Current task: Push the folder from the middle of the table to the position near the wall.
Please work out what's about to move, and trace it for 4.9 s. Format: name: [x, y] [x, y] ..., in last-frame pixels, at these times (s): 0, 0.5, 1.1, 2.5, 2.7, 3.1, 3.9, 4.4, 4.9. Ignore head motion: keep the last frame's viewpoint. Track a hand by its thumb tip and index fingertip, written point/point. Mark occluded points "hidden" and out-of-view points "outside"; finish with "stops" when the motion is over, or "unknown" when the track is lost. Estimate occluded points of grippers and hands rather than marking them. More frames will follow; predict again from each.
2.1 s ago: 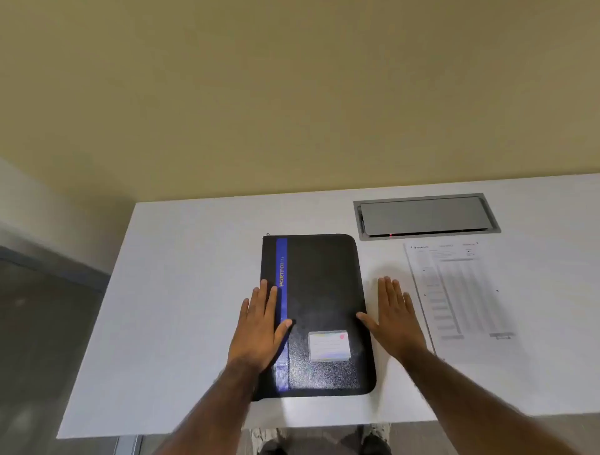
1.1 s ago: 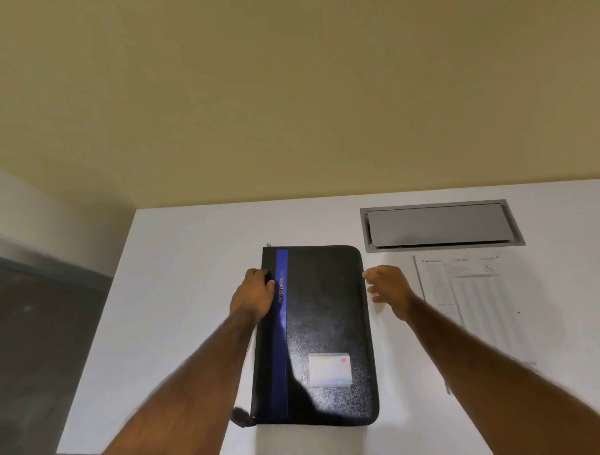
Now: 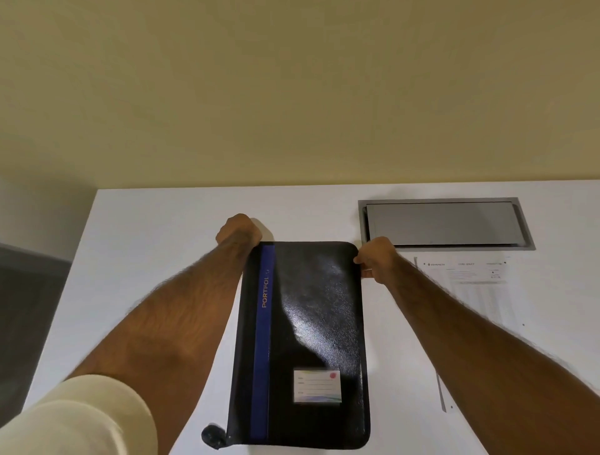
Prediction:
black zip folder with blue stripe: [302, 336] [301, 335] [310, 337] [301, 333] [300, 326] [302, 313] [304, 316] [302, 318] [304, 326]
left hand: [256, 238]/[247, 235] [286, 235]/[277, 231] [354, 239]/[346, 237] [329, 235]/[330, 232] [325, 229]/[327, 226] [322, 219]/[322, 217] [360, 311]/[364, 306] [355, 314]/[362, 311] [347, 324]/[368, 309]
right hand: [355, 261]/[356, 260] [356, 257]/[357, 252] [354, 254]/[355, 254] [358, 251]/[352, 253] [360, 269]/[356, 269] [369, 309]/[363, 314] [373, 330]/[373, 331] [381, 396]/[376, 396] [378, 399]/[369, 396]

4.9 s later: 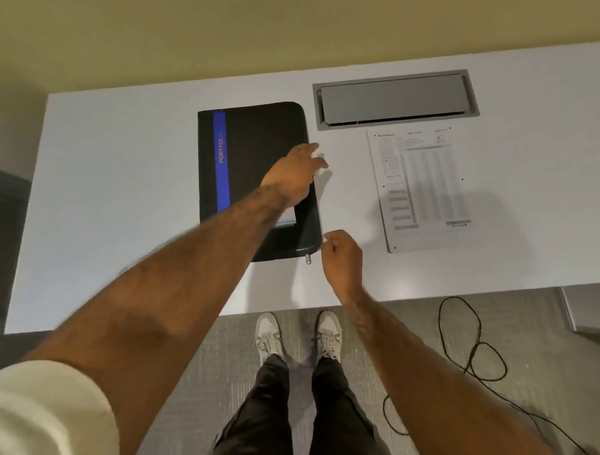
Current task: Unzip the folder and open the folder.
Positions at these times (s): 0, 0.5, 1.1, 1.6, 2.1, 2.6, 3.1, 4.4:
black zip folder with blue stripe: [257, 180] [253, 182] [253, 180] [253, 180] [256, 178] [246, 176] [200, 180] [181, 211]
left hand: [299, 181]/[319, 169] [307, 266]/[298, 269] [307, 255]/[303, 268] [267, 266]/[261, 272] [203, 280]/[195, 281] [180, 258]/[167, 257] [133, 122]/[133, 98] [127, 234]/[100, 207]
right hand: [329, 241]/[322, 241] [305, 216]/[308, 219] [307, 221]/[309, 217] [304, 216]/[306, 214] [302, 207]/[303, 206] [283, 193]/[289, 202] [131, 192]/[129, 190] [253, 237]/[270, 205]

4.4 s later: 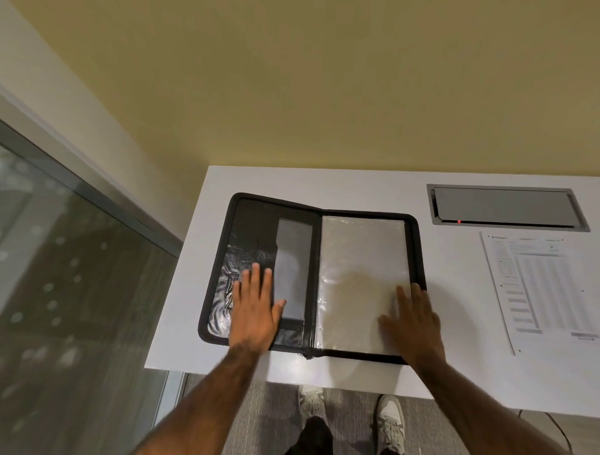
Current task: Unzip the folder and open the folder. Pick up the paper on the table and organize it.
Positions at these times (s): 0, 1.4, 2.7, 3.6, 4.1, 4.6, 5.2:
printed white paper sheets: [543, 292] [543, 292] [548, 293] outside outside outside outside
left hand: [281, 298]/[263, 270] [439, 291]/[427, 254] [517, 326]/[503, 267] [588, 250]/[569, 235] outside/[593, 222] outside outside
right hand: [384, 317]/[400, 289] [517, 293]/[523, 265] [562, 263]/[564, 240] outside outside outside outside

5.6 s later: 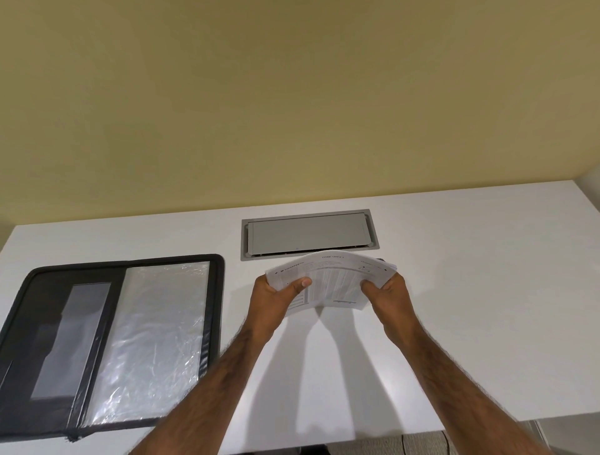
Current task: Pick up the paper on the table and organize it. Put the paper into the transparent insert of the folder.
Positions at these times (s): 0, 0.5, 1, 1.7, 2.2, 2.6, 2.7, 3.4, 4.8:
printed white paper sheets: [331, 281] [326, 281] [208, 272] [184, 219] [186, 210] [177, 198] [175, 197] [176, 188] [126, 206]
left hand: [309, 279]/[304, 263] [299, 275]/[294, 267] [173, 253]/[172, 244] [142, 276]/[148, 275] [146, 279]/[149, 279] [143, 273]/[141, 279] [148, 276]/[146, 276] [141, 280]/[139, 277] [145, 276]/[149, 283]
right hand: [364, 286]/[360, 266] [357, 286]/[356, 269] [245, 273]/[241, 262] [209, 216]/[208, 213] [211, 207]/[211, 204] [202, 195]/[204, 193] [201, 194]/[203, 192] [200, 185]/[201, 181] [149, 190]/[151, 189]

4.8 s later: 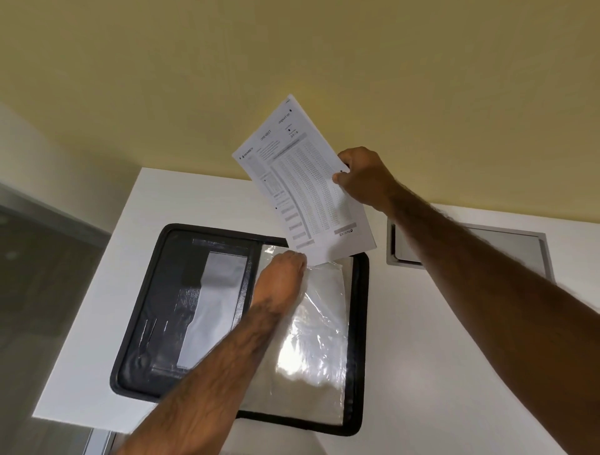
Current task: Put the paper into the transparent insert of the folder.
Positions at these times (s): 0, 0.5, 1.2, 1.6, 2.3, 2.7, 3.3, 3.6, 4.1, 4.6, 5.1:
printed white paper sheets: [302, 186] [291, 195] [290, 197] [294, 209] [306, 239] [305, 243] [305, 251] [305, 277] [305, 285] [302, 314] [305, 325]
left hand: [300, 267]/[303, 275] [318, 266]/[319, 269] [335, 264]/[332, 263] [329, 246]/[331, 247] [333, 257]/[332, 247] [326, 257]/[328, 258] [324, 251]/[326, 255] [323, 247]/[325, 254] [319, 248]/[320, 254] [317, 246]/[320, 246] [323, 246]/[325, 246]
right hand: [337, 173]/[333, 170] [321, 188]/[317, 182] [322, 192]/[317, 187] [327, 204]/[320, 198] [331, 241]/[328, 235] [324, 229]/[323, 228] [340, 228]/[338, 226] [341, 240]/[337, 227] [345, 221]/[327, 219] [337, 247]/[337, 251] [340, 260]/[339, 261]

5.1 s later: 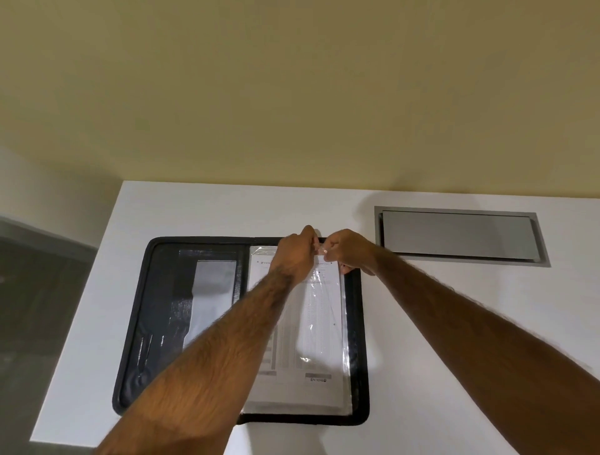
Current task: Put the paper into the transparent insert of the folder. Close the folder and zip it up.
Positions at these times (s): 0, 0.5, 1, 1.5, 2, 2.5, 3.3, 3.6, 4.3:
black zip folder with blue stripe: [242, 325] [242, 325] [242, 325] [242, 325] [243, 329] [237, 332] [198, 413] [264, 405] [309, 340]
left hand: [310, 246]/[312, 245] [272, 314]/[253, 290] [281, 333]/[260, 303] [259, 344]/[242, 311] [152, 369]/[126, 369] [88, 335]/[111, 352] [132, 382]/[193, 347] [243, 404]/[270, 359] [280, 405]/[267, 376]
right hand: [328, 258]/[327, 259] [338, 255]/[335, 258] [340, 274]/[337, 264] [320, 318]/[327, 285] [323, 339]/[330, 306] [302, 341]/[319, 314] [145, 388]/[181, 329] [267, 360]/[261, 342] [366, 372]/[366, 356]

